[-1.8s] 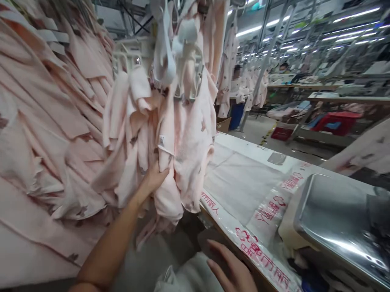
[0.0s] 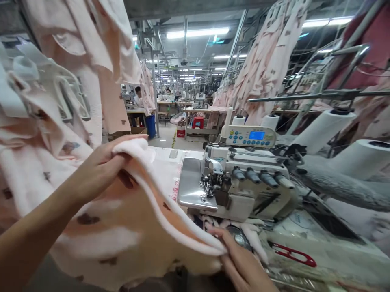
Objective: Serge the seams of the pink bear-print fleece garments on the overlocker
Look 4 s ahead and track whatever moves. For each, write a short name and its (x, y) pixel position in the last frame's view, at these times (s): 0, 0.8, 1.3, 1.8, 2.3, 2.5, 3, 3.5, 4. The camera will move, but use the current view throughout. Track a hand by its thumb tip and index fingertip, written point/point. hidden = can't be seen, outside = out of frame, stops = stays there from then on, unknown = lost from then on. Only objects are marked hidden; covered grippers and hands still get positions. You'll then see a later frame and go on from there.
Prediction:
pink bear-print fleece garment: (104, 207) (110, 201) (111, 197) (114, 196) (122, 196) (117, 196) (114, 201) (113, 200) (112, 194)
left hand: (129, 152)/(142, 139) (201, 192)/(203, 195) (202, 187)/(203, 191) (205, 201)/(212, 197) (200, 219)/(213, 213) (199, 218)/(207, 214) (207, 233)/(215, 228) (192, 222)/(208, 210) (187, 204)/(203, 191)
right hand: (223, 248)/(209, 236) (219, 194)/(220, 203) (225, 193)/(221, 195) (212, 213)/(208, 221) (217, 211)/(212, 217) (212, 221)/(209, 221) (214, 238)/(206, 243) (227, 232)/(220, 228) (222, 205)/(217, 202)

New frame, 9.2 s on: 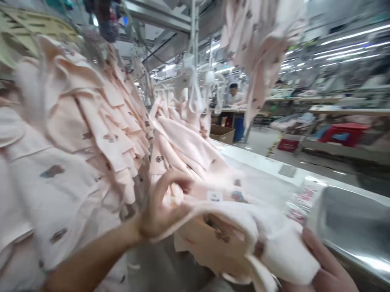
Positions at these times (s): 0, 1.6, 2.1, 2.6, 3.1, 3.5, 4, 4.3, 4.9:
pink bear-print fleece garment: (207, 199) (228, 191) (242, 185) (256, 187) (273, 195) (254, 190) (254, 189) (260, 192) (271, 195)

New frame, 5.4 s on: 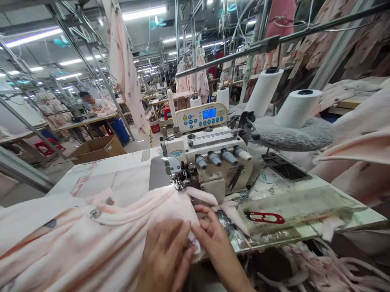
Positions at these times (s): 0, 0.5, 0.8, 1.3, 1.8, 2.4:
pink bear-print fleece garment: (85, 243) (75, 263) (72, 266) (65, 260) (64, 252) (24, 276)
left hand: (182, 239)/(190, 220) (186, 262)/(195, 255) (184, 267)/(196, 258) (166, 246)/(184, 222) (162, 211)/(174, 191) (139, 210)/(146, 189)
right hand: (193, 223)/(194, 212) (190, 258)/(193, 264) (205, 258)/(196, 245) (206, 238)/(197, 237) (191, 201)/(187, 199) (182, 236)/(177, 235)

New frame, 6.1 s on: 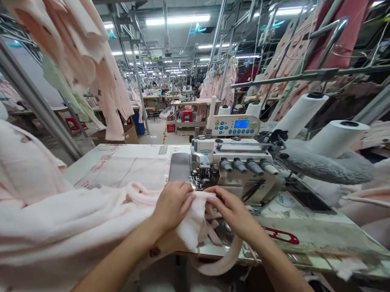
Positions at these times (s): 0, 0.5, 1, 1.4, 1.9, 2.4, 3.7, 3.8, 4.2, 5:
pink bear-print fleece garment: (82, 223) (98, 213) (103, 209) (102, 216) (121, 209) (129, 211) (114, 216) (111, 214) (98, 218) (76, 229)
pink fleece trimming strip: hidden hidden hidden (225, 197) (225, 197) (225, 197) (225, 197) (225, 197) (225, 197) (207, 214)
left hand: (193, 195)/(193, 197) (190, 187)/(192, 191) (190, 183)/(191, 188) (190, 183)/(191, 187) (198, 205)/(208, 194) (198, 211)/(208, 198) (189, 182)/(188, 177) (187, 178)/(186, 176) (185, 168)/(184, 168) (156, 174)/(154, 173)
right hand: (210, 196)/(204, 197) (210, 186)/(210, 193) (216, 187)/(211, 191) (201, 206)/(203, 222) (208, 206)/(208, 221) (208, 200)/(209, 217) (218, 226)/(211, 227) (217, 225)/(210, 224) (211, 202)/(205, 198) (201, 217)/(200, 210)

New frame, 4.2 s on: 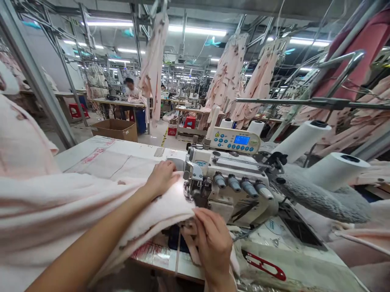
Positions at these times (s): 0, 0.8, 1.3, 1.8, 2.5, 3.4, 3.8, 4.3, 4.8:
pink bear-print fleece garment: (70, 215) (45, 223) (103, 221) (24, 237) (18, 237) (14, 231) (24, 226) stops
pink fleece trimming strip: (190, 239) (191, 225) outside hidden hidden hidden hidden hidden hidden
left hand: (177, 174)/(175, 174) (145, 175)/(144, 174) (200, 244)/(200, 246) (152, 221)/(152, 229) (140, 200)/(135, 206) unknown
right hand: (197, 216)/(191, 211) (185, 229)/(184, 222) outside (213, 283)/(214, 249) (140, 279)/(134, 283) (141, 256)/(138, 277) (139, 260)/(136, 284) (140, 257)/(138, 283) (137, 257)/(136, 281)

